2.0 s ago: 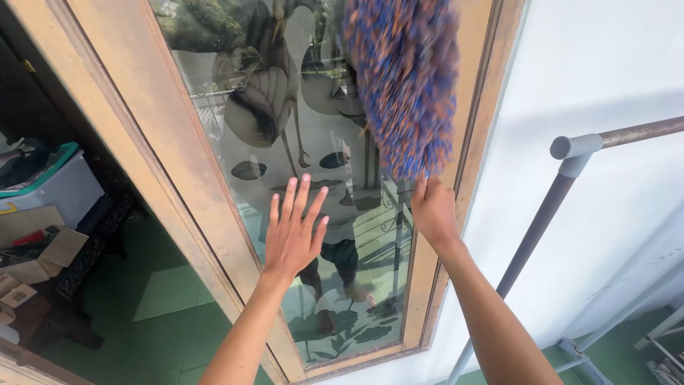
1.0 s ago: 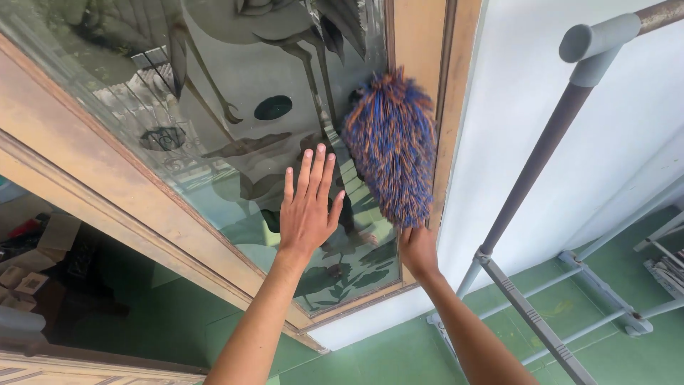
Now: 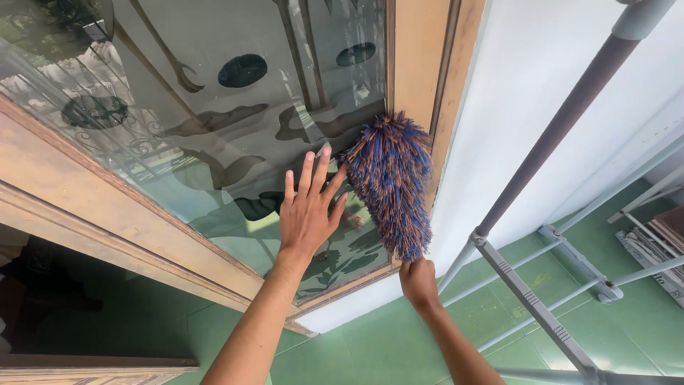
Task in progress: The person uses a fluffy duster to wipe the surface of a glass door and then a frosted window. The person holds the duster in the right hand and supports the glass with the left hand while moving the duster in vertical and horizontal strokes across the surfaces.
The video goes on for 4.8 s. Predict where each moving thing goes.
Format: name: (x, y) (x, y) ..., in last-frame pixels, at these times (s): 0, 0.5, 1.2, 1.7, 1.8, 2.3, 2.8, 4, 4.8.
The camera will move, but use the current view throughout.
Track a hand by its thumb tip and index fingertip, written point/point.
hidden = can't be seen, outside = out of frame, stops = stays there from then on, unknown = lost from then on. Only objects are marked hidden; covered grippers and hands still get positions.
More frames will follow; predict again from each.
blue and orange fluffy duster: (393, 186) (398, 194) (396, 87) (322, 110) (338, 78) (283, 67) (113, 13) hidden hidden
left hand: (347, 193)/(348, 161) (336, 196)/(340, 170) (305, 206)/(279, 168) (287, 211)/(262, 175) (278, 211)/(252, 176) (275, 212)/(241, 175) (220, 194)/(192, 144) outside unknown
right hand: (409, 256)/(405, 273) (410, 266)/(413, 273) (419, 183)/(420, 206) (405, 161)/(422, 176) (407, 143)/(422, 155) (375, 147)/(393, 157) (298, 103)/(343, 115) outside outside

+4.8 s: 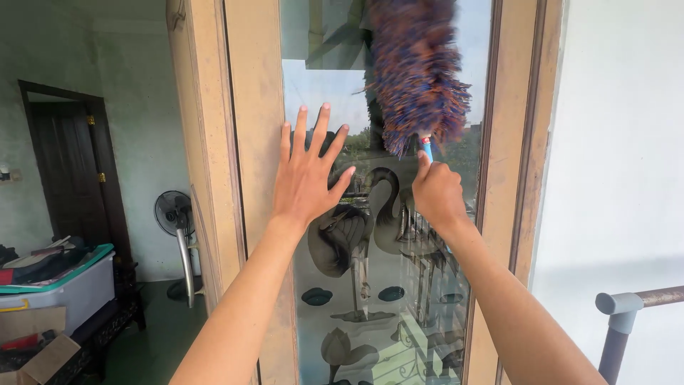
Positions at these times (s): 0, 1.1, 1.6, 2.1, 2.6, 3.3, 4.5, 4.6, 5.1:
blue and orange fluffy duster: (417, 75) (395, 78) (416, 37) (348, 6) (433, 26) (434, 56) (356, 47) (394, 46) (398, 209)
left hand: (354, 166)/(347, 126) (364, 164)/(358, 115) (363, 162)/(353, 109) (349, 137)/(330, 89) (350, 132)/(335, 91) (425, 129)/(410, 89) (335, 137)/(319, 98) (336, 137)/(321, 98) (344, 274)/(321, 241)
right hand: (425, 156)/(426, 185) (440, 154)/(448, 181) (420, 120)/(421, 150) (405, 67)/(418, 96) (436, 105)/(447, 132) (468, 137)/(472, 163) (408, 115)/(422, 143) (427, 117)/(432, 147) (416, 302)/(431, 330)

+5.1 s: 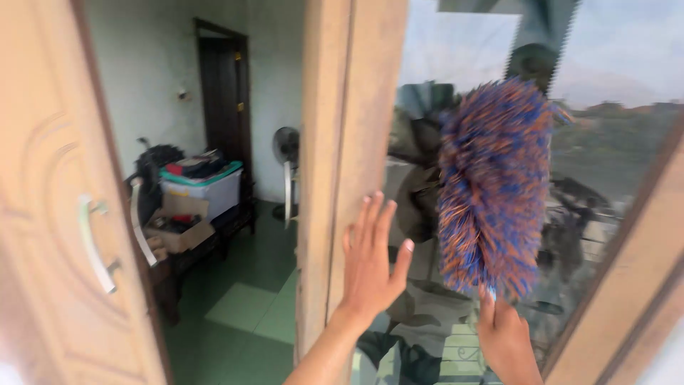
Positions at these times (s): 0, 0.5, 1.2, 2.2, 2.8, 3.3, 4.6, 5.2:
blue and orange fluffy duster: (496, 190) (261, 361) outside outside outside outside outside outside
left hand: (408, 242)/(393, 203) outside unknown
right hand: (485, 294)/(493, 327) outside outside outside outside outside outside outside

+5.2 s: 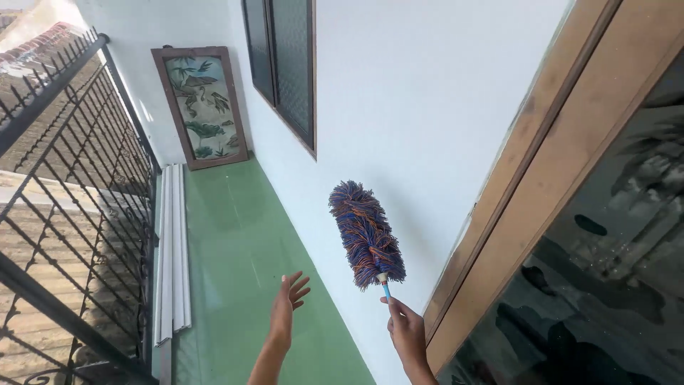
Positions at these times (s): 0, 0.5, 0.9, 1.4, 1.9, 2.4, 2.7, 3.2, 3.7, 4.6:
blue and orange fluffy duster: (367, 237) outside outside hidden outside hidden hidden hidden hidden hidden
left hand: (283, 277)/(302, 272) (456, 242)/(462, 217) (630, 206)/(657, 159) outside outside outside outside outside outside outside
right hand: (391, 299)/(378, 300) outside/(636, 381) outside outside outside outside outside outside unknown

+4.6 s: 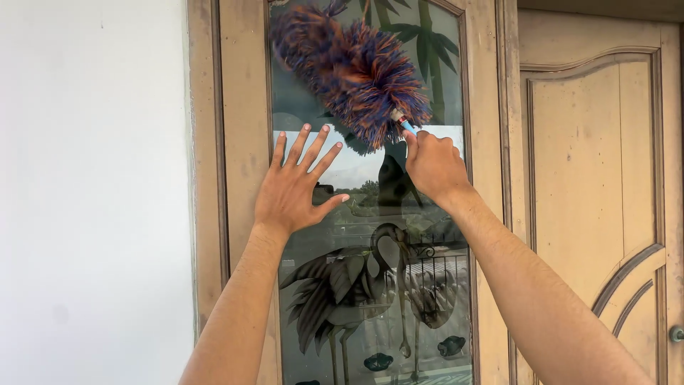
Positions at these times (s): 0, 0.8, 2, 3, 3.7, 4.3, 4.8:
blue and orange fluffy duster: (355, 77) (416, 87) (437, 146) (397, 148) (364, 86) (407, 76) (403, 120)
left hand: (350, 198)/(343, 144) (350, 193)/(339, 142) (343, 220)/(333, 173) (340, 243)/(333, 192) (334, 247)/(329, 198) (338, 246)/(329, 197) (342, 241)/(332, 195)
right hand: (409, 131)/(419, 153) (468, 155)/(473, 177) (503, 205)/(512, 214) (463, 209)/(472, 222) (388, 145)/(391, 172) (423, 120)/(426, 144) (452, 169)/(463, 187)

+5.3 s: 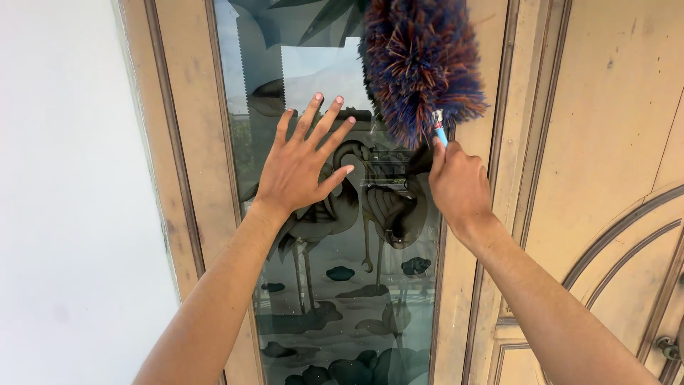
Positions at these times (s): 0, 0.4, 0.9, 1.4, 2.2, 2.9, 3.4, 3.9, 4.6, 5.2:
blue and orange fluffy duster: (422, 66) (341, 75) (305, 55) (365, 76) (398, 129) (391, 135) (443, 81) (401, 135) (419, 151) (379, 155)
left hand: (355, 165)/(356, 119) (318, 183)/(319, 136) (313, 195)/(318, 154) (309, 207)/(318, 164) (332, 202)/(335, 159) (324, 219)/(326, 166) (339, 199)/(325, 148) (339, 205)/(324, 149) (341, 205)/(325, 149) (318, 212)/(311, 158)
right hand: (438, 145)/(443, 167) (416, 160)/(431, 178) (350, 136)/(363, 162) (439, 147)/(455, 161) (444, 217)/(455, 238) (431, 237)/(435, 243) (466, 188)/(464, 200) (436, 236)/(438, 250) (459, 242)/(461, 269) (426, 243)/(436, 263)

